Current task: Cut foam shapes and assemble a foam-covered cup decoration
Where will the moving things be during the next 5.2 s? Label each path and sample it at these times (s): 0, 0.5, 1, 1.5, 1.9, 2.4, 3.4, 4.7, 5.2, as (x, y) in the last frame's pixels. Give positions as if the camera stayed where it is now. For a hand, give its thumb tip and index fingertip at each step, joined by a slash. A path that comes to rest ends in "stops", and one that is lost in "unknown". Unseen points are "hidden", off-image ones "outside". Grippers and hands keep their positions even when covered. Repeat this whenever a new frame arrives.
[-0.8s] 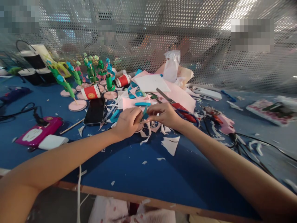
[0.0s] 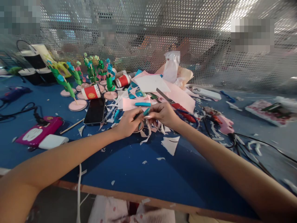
long turquoise foam strip: (146, 112) (142, 109) (145, 110) (135, 140) (133, 137) (136, 124) (174, 120) (166, 114) (164, 107)
left hand: (147, 114)/(140, 121) (144, 110)/(142, 117) (147, 104)/(145, 110) (148, 114)/(143, 113) (149, 110)/(142, 112) (143, 107)/(136, 115) (140, 107)/(137, 112) (143, 108)/(142, 106) (145, 113)/(142, 105)
right hand: (146, 112)/(148, 118) (141, 114)/(148, 118) (149, 106)/(154, 113) (148, 110)/(154, 117) (142, 112)/(148, 116) (147, 116)/(145, 112) (142, 105)/(144, 113) (145, 106)/(145, 113) (150, 106)/(149, 112)

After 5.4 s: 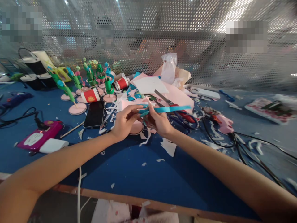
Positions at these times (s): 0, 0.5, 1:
right hand: (149, 105)/(149, 116) (147, 102)/(149, 122) (148, 103)/(148, 121)

